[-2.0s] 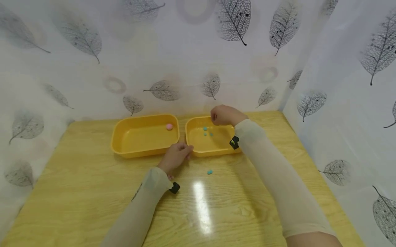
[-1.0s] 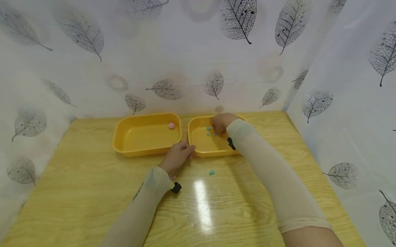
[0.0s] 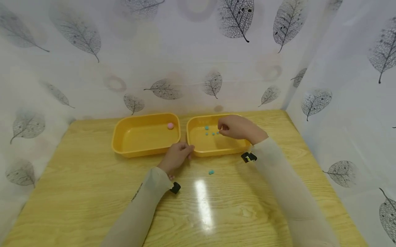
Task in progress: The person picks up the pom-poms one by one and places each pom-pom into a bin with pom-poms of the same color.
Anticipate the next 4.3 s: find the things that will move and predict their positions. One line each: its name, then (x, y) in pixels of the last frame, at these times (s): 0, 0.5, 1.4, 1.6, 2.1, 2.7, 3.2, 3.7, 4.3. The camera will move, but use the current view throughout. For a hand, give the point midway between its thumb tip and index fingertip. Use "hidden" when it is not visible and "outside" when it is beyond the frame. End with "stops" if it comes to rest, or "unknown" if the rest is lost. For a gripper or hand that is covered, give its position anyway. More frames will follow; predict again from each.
right hand: (218, 132) (229, 135) (227, 141) (225, 142) (222, 146) (218, 156) (211, 168) (212, 173) (211, 174)

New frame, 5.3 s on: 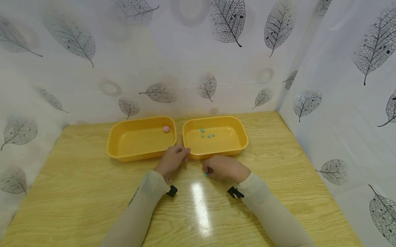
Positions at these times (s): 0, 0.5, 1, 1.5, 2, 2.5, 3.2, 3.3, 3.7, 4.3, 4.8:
small blue pom-pom: (209, 173) hidden hidden hidden hidden hidden hidden hidden hidden (222, 140) (223, 139)
right hand: (208, 175) (206, 176) (206, 175) (206, 174) (208, 172) (211, 164) (216, 150) (217, 149) (219, 144) (221, 142) (223, 140)

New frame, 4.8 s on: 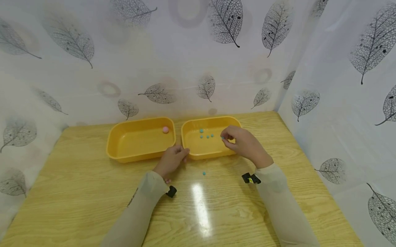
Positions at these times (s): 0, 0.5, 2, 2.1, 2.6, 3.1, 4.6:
right hand: (222, 140) (223, 141) (218, 135) (219, 133) (221, 124) (222, 130) (218, 131)

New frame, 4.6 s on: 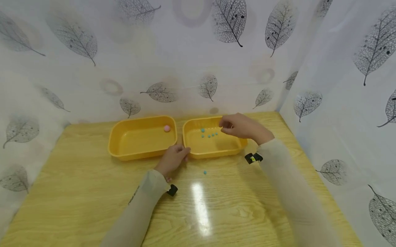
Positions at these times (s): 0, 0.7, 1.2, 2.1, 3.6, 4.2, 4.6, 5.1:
small blue pom-pom: (205, 173) (205, 173) (205, 173) (205, 173) hidden hidden hidden (221, 141)
right hand: (220, 130) (219, 150) (212, 161) (205, 174) (207, 173) (210, 158) (216, 147) (220, 141)

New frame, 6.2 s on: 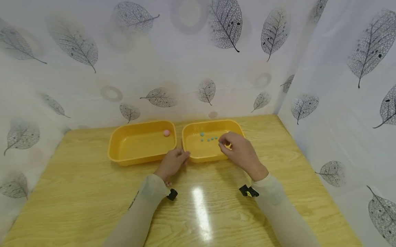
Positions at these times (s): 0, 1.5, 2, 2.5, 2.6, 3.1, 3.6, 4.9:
yellow plastic bin: (214, 141) (214, 141) (214, 141) (214, 141) (214, 141) (214, 141) (214, 141) (222, 141)
right hand: (219, 145) (222, 130) (221, 132) (222, 135) (220, 134) (212, 136) (217, 144) (214, 147)

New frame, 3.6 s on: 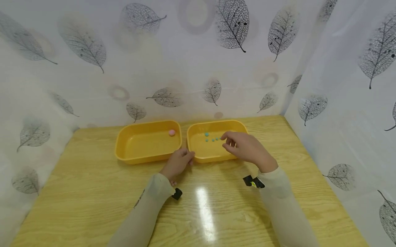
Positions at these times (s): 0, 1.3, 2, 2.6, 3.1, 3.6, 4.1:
yellow plastic bin: (218, 141) (227, 142) (227, 142) (227, 142) (227, 142) (232, 142) (232, 142)
yellow plastic bin: (148, 142) (148, 142) (148, 142) (161, 142) (164, 144) (168, 146) (168, 145)
left hand: (193, 157) (199, 156) (113, 140) (127, 143) (130, 142) (134, 143) (134, 144)
right hand: (222, 145) (220, 148) (217, 150) (217, 150) (216, 152) (215, 152) (182, 177)

